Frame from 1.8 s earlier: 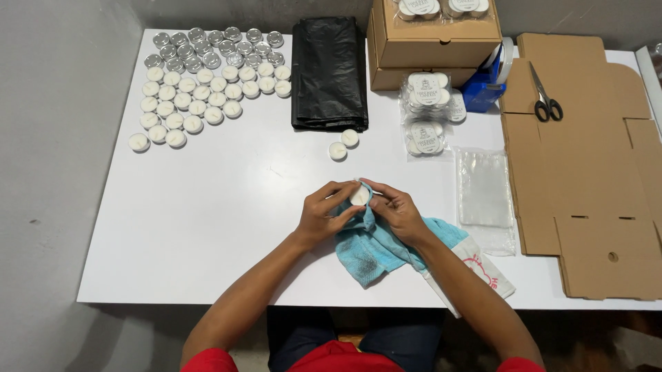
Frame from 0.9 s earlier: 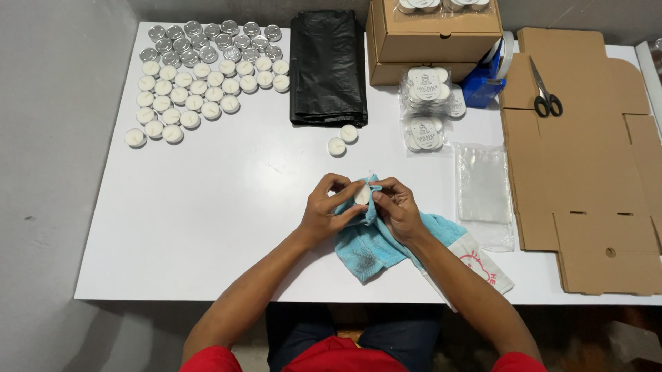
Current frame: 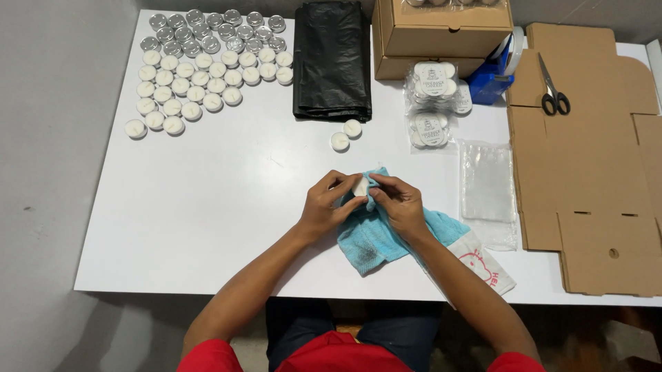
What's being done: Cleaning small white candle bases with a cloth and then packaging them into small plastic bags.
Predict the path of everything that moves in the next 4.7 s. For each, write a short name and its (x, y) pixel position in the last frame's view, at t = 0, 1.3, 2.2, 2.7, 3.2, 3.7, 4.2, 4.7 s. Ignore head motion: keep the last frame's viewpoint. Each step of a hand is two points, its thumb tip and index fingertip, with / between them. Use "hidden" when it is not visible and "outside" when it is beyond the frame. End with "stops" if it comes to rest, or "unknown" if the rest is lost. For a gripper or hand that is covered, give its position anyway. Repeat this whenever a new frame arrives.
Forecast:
white tealight candle: (360, 187) (365, 192) (359, 184) (344, 167) (316, 141) (328, 134) stops
left hand: (365, 196)/(361, 173) (369, 201)/(367, 178) (362, 194)/(359, 170) (352, 176)/(341, 155) (321, 150)/(309, 128) (329, 146)/(311, 111) (237, 104)/(218, 103) (249, 106)/(232, 101)

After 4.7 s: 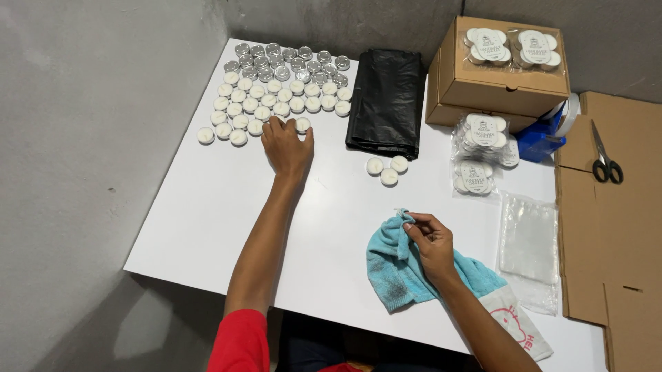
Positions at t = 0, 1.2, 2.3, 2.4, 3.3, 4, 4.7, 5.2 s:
white tealight candle: (302, 125) (418, 216) (408, 220) (412, 223) (420, 230) (415, 227) stops
left hand: (307, 131)/(293, 124) (411, 222)/(410, 198) (403, 229)/(402, 206) (405, 233)/(405, 210) (414, 240)/(416, 217) (408, 235)/(409, 213) (409, 234)/(400, 220) (408, 233)/(396, 229)
right hand: (405, 225)/(405, 214) (426, 214)/(417, 203) (409, 227)/(407, 210) (414, 229)/(412, 220) (422, 223)/(419, 221) (418, 228)/(415, 218) (416, 230)/(412, 213) (416, 232)/(414, 227)

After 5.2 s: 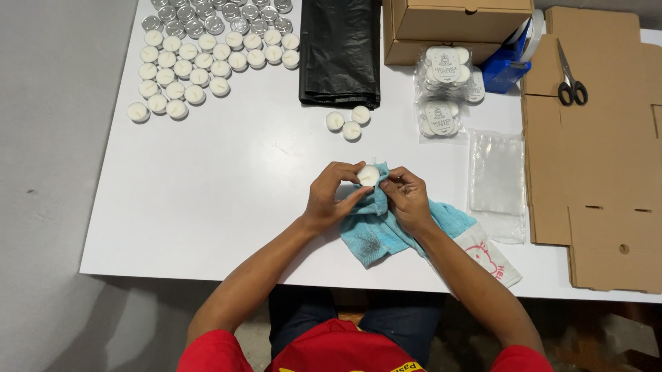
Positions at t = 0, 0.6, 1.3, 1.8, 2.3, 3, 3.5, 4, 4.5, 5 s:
left hand: (372, 185)/(358, 183) (375, 190)/(358, 190) (374, 189)/(358, 190) (373, 187)/(357, 193) (372, 187)/(355, 193) (371, 189)/(354, 194) (371, 189)/(354, 194) (377, 193)/(360, 187) (374, 193)/(363, 176) (377, 194)/(368, 170)

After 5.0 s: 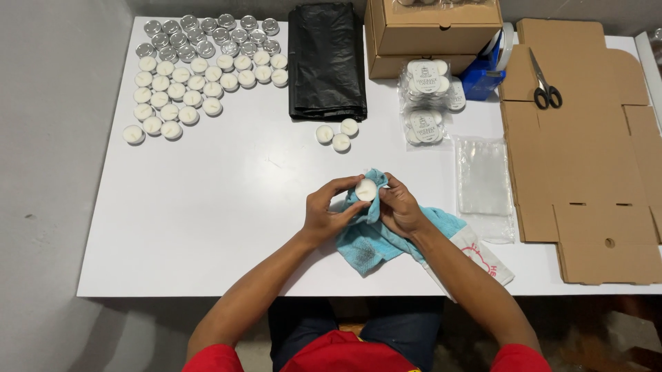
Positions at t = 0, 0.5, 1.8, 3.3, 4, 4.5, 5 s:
blue and white cloth: (398, 238) (397, 237) (397, 238) (398, 233) (414, 234) (429, 248) outside
white tealight candle: (365, 190) (363, 189) (359, 186) (319, 145) stops
left hand: (367, 201)/(357, 178) (366, 200)/(356, 173) (363, 197)/(357, 173) (326, 154)/(307, 132) (327, 154)/(295, 128) (319, 158)/(305, 140) (314, 161)/(308, 148)
right hand: (379, 185)/(376, 179) (374, 187)/(371, 181) (369, 190)/(368, 185) (364, 185)/(363, 180) (415, 186)/(419, 146) (391, 248)/(389, 233) (660, 243)/outside

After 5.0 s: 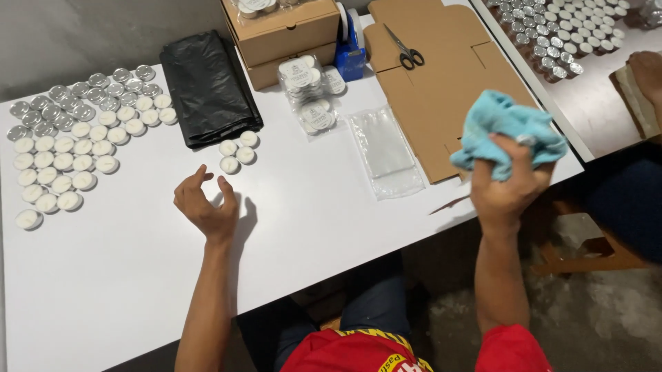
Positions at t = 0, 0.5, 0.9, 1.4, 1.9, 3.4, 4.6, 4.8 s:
blue and white cloth: (507, 136) (464, 143) (462, 149) stops
small clear plastic bag: (384, 151) (384, 151) (384, 151) (384, 151) (384, 151) (407, 196) (232, 190) (233, 187)
left hand: (217, 179)/(204, 169) (224, 179)/(216, 168) (258, 184)/(253, 174) (359, 183)/(360, 167) (377, 161)/(376, 147) (374, 162)/(375, 148) (208, 187)/(209, 173) (210, 187)/(215, 174)
right hand: (492, 142)/(495, 137) (446, 140)/(444, 126) (414, 198)/(425, 202) (406, 179)/(400, 180) (399, 173)/(396, 173) (437, 201)/(433, 204) (255, 173)/(257, 154) (251, 172)/(260, 163)

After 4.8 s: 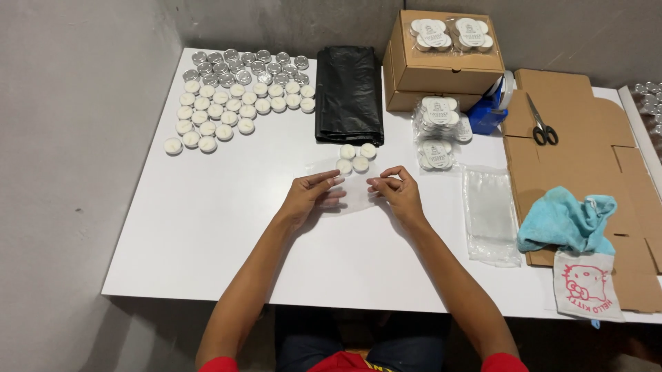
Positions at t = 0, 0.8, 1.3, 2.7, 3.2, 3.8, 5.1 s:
white tealight candle: (360, 164) (360, 164) (377, 159) (373, 172) (368, 182) (355, 183) (338, 185)
left hand: (337, 181)/(341, 172) (328, 177)/(331, 174) (325, 176)/(328, 175) (334, 182)/(338, 179) (336, 184)/(341, 171) (341, 195)/(344, 173) (339, 189)/(344, 180)
right hand: (372, 182)/(380, 177) (365, 177)/(375, 169) (373, 169)/(384, 157) (372, 181)/(380, 165) (370, 192)/(371, 173) (367, 192)/(370, 185) (375, 191)/(350, 180)

